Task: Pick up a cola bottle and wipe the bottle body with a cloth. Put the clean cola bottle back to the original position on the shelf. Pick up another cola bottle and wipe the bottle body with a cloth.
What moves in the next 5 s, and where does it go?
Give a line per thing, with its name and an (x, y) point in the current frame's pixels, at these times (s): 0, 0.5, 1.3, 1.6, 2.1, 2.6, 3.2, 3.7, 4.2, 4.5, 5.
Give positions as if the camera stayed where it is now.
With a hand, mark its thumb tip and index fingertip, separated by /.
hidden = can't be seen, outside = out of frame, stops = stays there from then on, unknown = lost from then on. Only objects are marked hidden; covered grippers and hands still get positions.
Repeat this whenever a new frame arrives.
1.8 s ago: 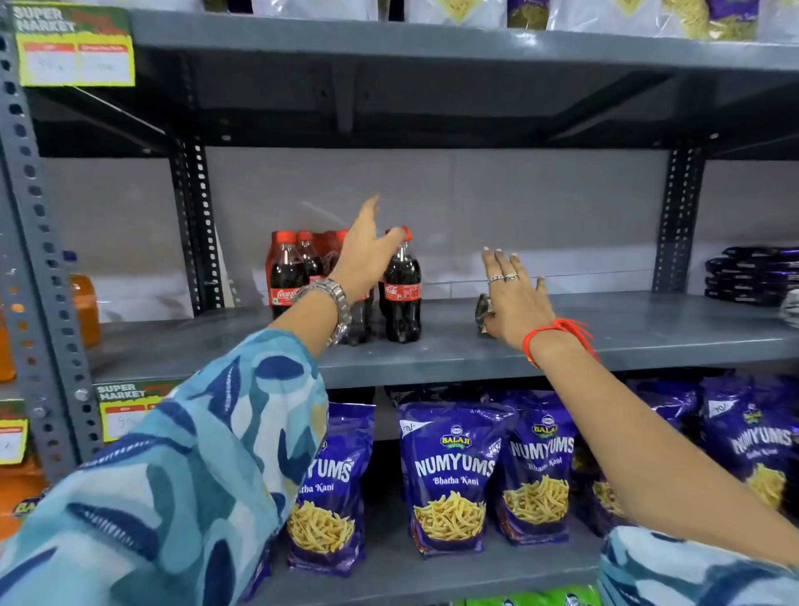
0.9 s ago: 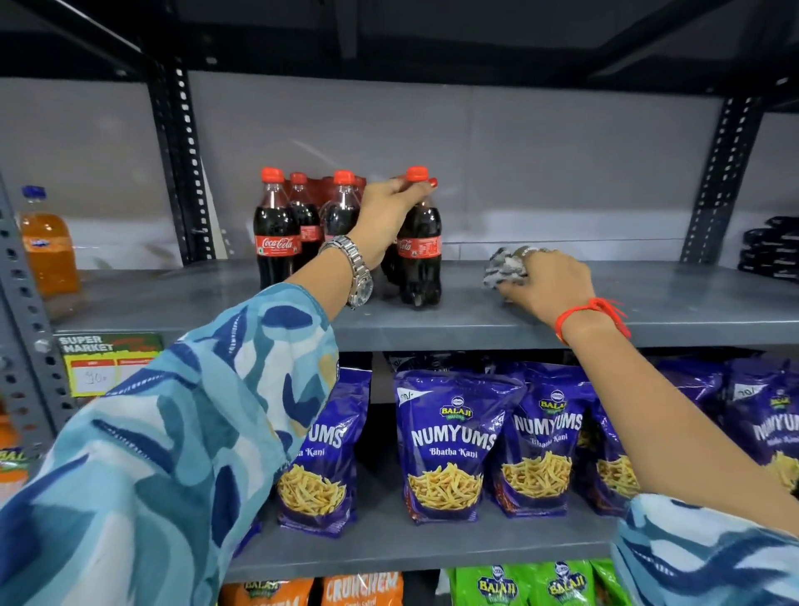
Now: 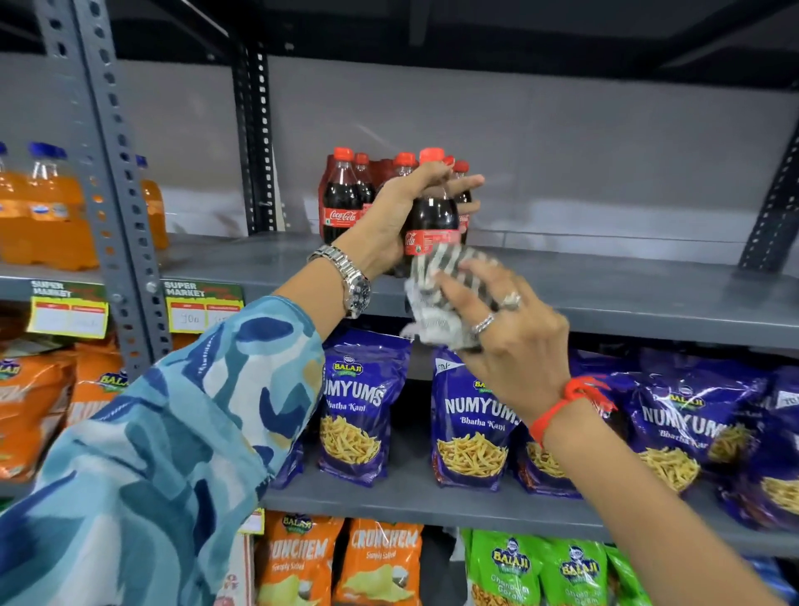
cola bottle with red cap: (432, 232) (430, 244) (422, 281) (407, 273) (439, 246) (466, 225) (476, 222) (461, 222) stops
grey and white striped cloth: (442, 297) (417, 316) (428, 284) (411, 342) (438, 295) (470, 319) (519, 286) (503, 291) (485, 291) (471, 291) (459, 294)
left hand: (457, 175)/(455, 186) (446, 182)/(463, 188) (441, 209)/(468, 216) (434, 212)/(444, 211) (469, 203)/(467, 196) (490, 162)/(489, 165) (505, 180)/(499, 167) (486, 179)/(473, 173) (446, 95)/(434, 79) (427, 137)/(419, 147) (435, 161)/(433, 177)
right hand: (441, 317)/(440, 273) (426, 325)/(407, 299) (441, 306)/(424, 261) (430, 362)/(400, 319) (465, 312)/(432, 272) (494, 334)/(460, 300) (549, 304)/(524, 260) (528, 311)/(508, 267) (510, 302)/(487, 266) (498, 312)/(476, 269) (486, 313)/(462, 270)

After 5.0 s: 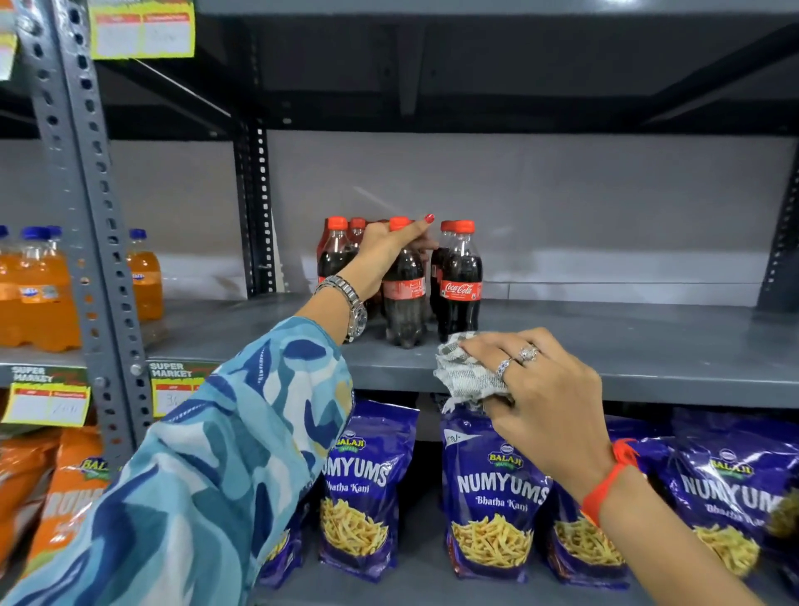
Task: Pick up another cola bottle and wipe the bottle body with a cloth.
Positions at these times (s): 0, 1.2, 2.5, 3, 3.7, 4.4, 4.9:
cola bottle with red cap: (403, 284) (350, 445) (337, 471) (329, 467) (330, 476) (337, 473) (325, 439)
grey and white striped cloth: (466, 371) (387, 574) outside (335, 565) (401, 494) outside outside
left hand: (431, 226)/(431, 240) (399, 305)/(386, 313) (367, 347)/(358, 361) (360, 341)/(373, 358) (345, 340)/(387, 364) (368, 350)/(378, 376) (356, 339)/(354, 353)
right hand: (497, 391)/(467, 344) (411, 586)/(374, 575) outside (369, 582)/(324, 559) (428, 505)/(379, 450) outside outside

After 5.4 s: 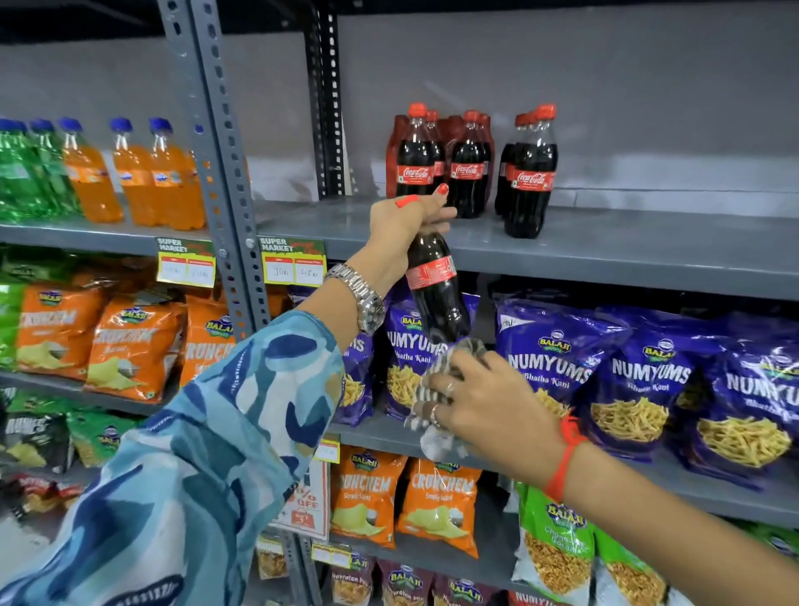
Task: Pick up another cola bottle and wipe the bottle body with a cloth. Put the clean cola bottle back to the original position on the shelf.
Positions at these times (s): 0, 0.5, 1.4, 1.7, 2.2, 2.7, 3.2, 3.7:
cola bottle with red cap: (432, 270) (463, 187) (483, 173) (475, 173) stops
grey and white striped cloth: (441, 405) (508, 256) (512, 235) (515, 233) (508, 239) (503, 240) (588, 200) (589, 221)
left hand: (449, 198)/(445, 207) (489, 96)/(502, 108) (519, 111)/(525, 118) (509, 108)/(519, 115) (511, 126)/(512, 110) (478, 24)/(476, 24) (407, 136)/(396, 104) (410, 168)/(393, 122)
right hand: (449, 422)/(429, 414) (543, 264)/(485, 244) (535, 246)/(502, 217) (542, 235)/(503, 217) (539, 239)/(499, 221) (534, 251)/(497, 217) (619, 215)/(611, 193) (620, 233)/(605, 217)

